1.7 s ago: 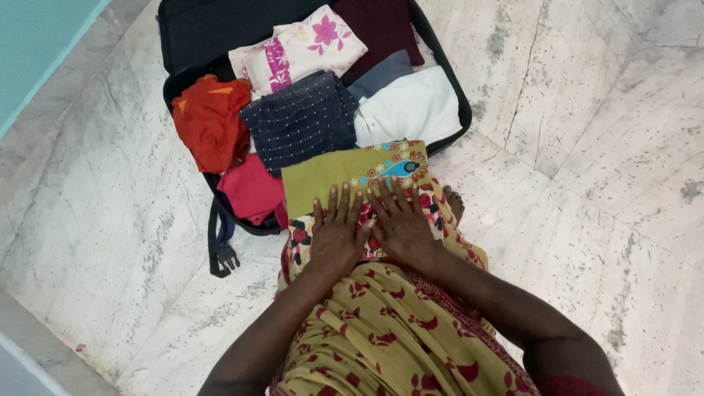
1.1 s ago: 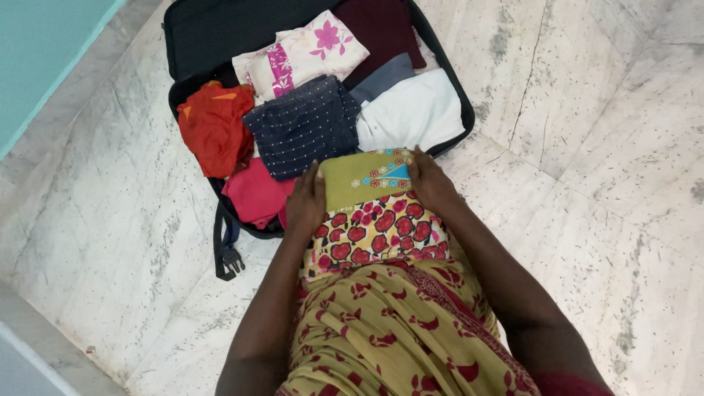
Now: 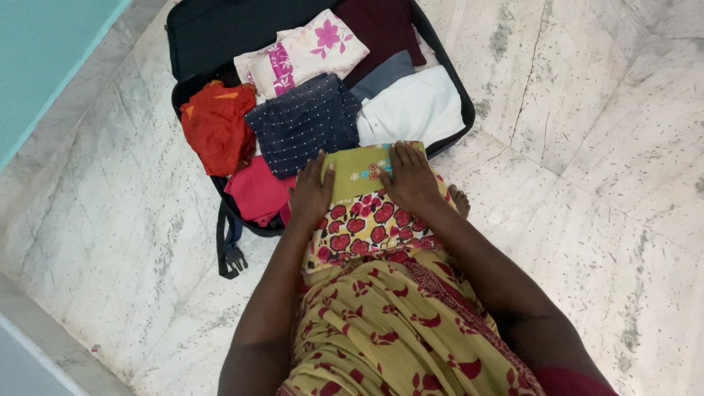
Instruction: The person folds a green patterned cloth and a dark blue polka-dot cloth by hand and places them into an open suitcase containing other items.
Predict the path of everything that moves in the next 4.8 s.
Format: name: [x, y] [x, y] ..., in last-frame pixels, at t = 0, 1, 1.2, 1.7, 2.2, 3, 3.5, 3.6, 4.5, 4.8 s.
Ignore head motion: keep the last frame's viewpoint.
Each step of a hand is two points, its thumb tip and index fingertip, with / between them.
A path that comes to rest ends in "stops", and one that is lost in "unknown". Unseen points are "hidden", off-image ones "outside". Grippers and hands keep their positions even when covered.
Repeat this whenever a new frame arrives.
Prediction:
left hand: [332, 169]/[319, 154] [370, 193]/[356, 164] [344, 165]/[327, 146] [331, 207]/[310, 181] [357, 187]/[349, 161] [322, 219]/[301, 195] [310, 169]/[297, 165] [296, 173]/[303, 179] [296, 252]/[310, 253] [341, 208]/[337, 184]
right hand: [378, 170]/[395, 145] [371, 191]/[377, 160] [374, 168]/[392, 142] [389, 226]/[415, 188] [363, 203]/[367, 171] [383, 252]/[414, 204] [393, 157]/[424, 146] [401, 152]/[425, 155] [455, 225]/[430, 223] [408, 196]/[393, 176]

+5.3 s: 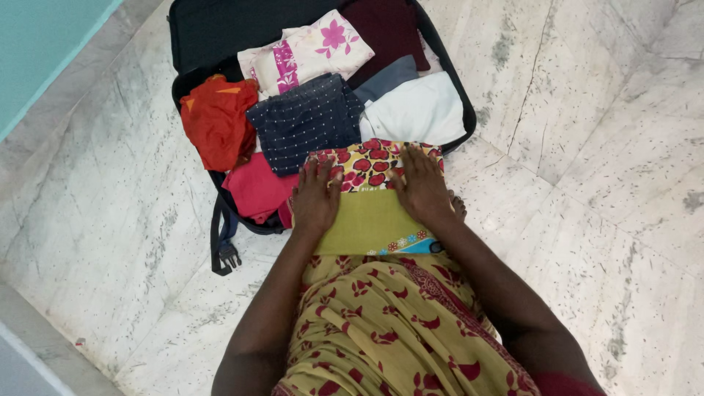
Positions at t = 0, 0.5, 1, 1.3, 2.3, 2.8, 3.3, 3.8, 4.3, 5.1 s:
left hand: [340, 179]/[330, 160] [382, 212]/[375, 182] [342, 176]/[334, 158] [301, 185]/[283, 176] [304, 186]/[281, 168] [356, 186]/[347, 160] [309, 168]/[310, 162] [288, 213]/[298, 201] [282, 188]/[300, 189] [296, 220]/[310, 214]
right hand: [391, 174]/[406, 148] [377, 203]/[391, 170] [414, 162]/[426, 148] [419, 180]/[442, 159] [414, 175]/[439, 151] [385, 177]/[395, 149] [404, 166]/[412, 157] [436, 196]/[434, 183] [444, 191]/[440, 184] [435, 204]/[414, 191]

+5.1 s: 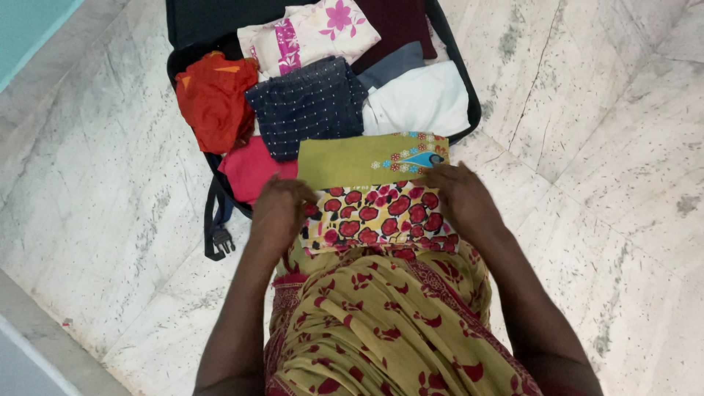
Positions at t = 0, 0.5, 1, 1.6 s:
left hand: [300, 205]/[314, 200] [362, 187]/[348, 157] [321, 171]/[300, 150] [351, 167]/[337, 141]
right hand: [441, 195]/[421, 181] [393, 178]/[412, 148] [431, 161]/[454, 154] [390, 157]/[400, 130]

